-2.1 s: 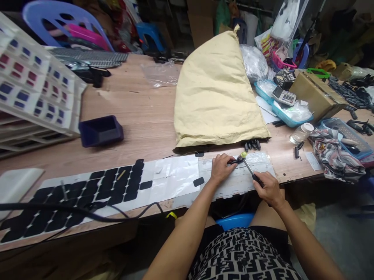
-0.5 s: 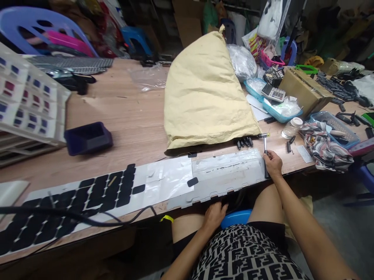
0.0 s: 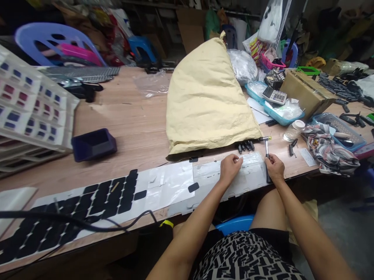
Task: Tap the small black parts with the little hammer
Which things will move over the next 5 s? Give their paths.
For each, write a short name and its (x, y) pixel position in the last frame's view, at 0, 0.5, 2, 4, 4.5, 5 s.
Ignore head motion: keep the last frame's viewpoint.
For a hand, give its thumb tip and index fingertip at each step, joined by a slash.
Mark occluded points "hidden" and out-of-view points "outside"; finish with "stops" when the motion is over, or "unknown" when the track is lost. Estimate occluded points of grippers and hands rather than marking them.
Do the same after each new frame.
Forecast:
small hammer with yellow tip: (267, 156) (267, 156) (259, 158) (267, 158) stops
small black part: hidden (232, 158) (232, 161) (248, 207) hidden hidden
left hand: (242, 159)/(240, 161) (232, 161)/(229, 161) (230, 165)/(230, 162) (250, 217)/(250, 212) unknown
right hand: (266, 158)/(266, 155) (266, 158)/(266, 156) (260, 168)/(260, 161) (267, 163)/(267, 158) stops

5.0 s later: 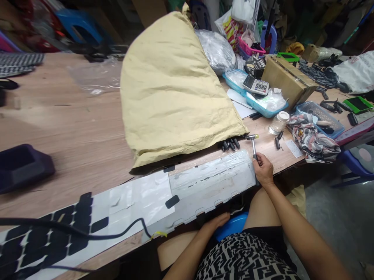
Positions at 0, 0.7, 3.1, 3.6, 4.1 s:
pale woven sack: hidden (240, 215) (225, 218) stops

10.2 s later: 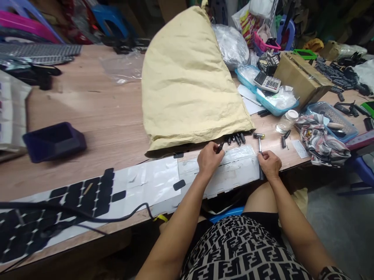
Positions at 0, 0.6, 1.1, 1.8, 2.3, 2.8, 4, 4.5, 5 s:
small hammer with yellow tip: (261, 152) (250, 165) (238, 164) (249, 154) (254, 149) (259, 148) (259, 148) (241, 161) (237, 161)
small black part: (220, 146) (220, 158) (218, 157) (221, 157) (220, 155) (225, 204) hidden hidden hidden
left hand: (222, 151)/(220, 149) (219, 160)/(218, 156) (220, 159)/(221, 155) (218, 160)/(220, 155) (218, 159)/(220, 154) (222, 204)/(223, 208) (217, 161)/(217, 157) stops
right hand: (260, 154)/(261, 155) (249, 175)/(249, 170) (239, 174)/(237, 169) (245, 165)/(244, 160) (250, 161)/(251, 156) (255, 155)/(256, 153) (256, 155)/(256, 153) (241, 172)/(238, 167) (238, 171)/(236, 167)

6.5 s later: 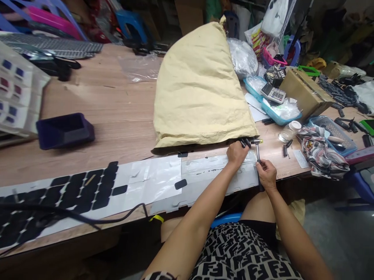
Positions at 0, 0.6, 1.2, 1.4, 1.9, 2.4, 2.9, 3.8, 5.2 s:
small hammer with yellow tip: (258, 158) (259, 158) (240, 165) (238, 167) (253, 156) (256, 158) (257, 157) (258, 157) (239, 167)
small black part: (243, 144) (225, 159) (224, 158) (223, 158) (225, 157) (227, 158) (226, 165) hidden hidden
left hand: (246, 146)/(243, 148) (223, 164)/(221, 161) (225, 160)/(224, 158) (225, 160)/(224, 157) (224, 160)/(224, 158) (223, 160)/(224, 160) (221, 172)/(223, 170) (232, 158)/(232, 156) (223, 162)/(223, 159)
right hand: (258, 163)/(257, 162) (258, 162)/(257, 162) (244, 174)/(242, 170) (243, 175)/(240, 171) (253, 165)/(253, 162) (256, 163)/(256, 161) (255, 163)/(255, 161) (256, 162)/(256, 161) (243, 176)/(242, 173)

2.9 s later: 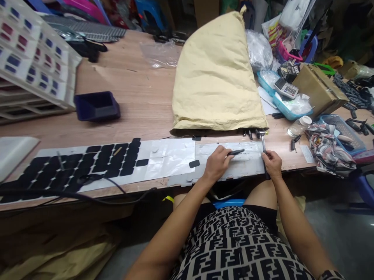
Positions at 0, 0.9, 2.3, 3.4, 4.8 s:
small hammer with yellow tip: (264, 149) (265, 149) (248, 156) (261, 149) (253, 153)
small black part: hidden hidden (232, 148) (235, 188) hidden
left hand: (231, 157)/(233, 156) (241, 146)/(241, 146) (232, 150)/(232, 148) (235, 187)/(237, 184) (233, 149)/(234, 146)
right hand: (263, 154)/(262, 153) (264, 153)/(263, 152) (251, 164)/(250, 161) (261, 154)/(260, 154) (255, 161)/(254, 158)

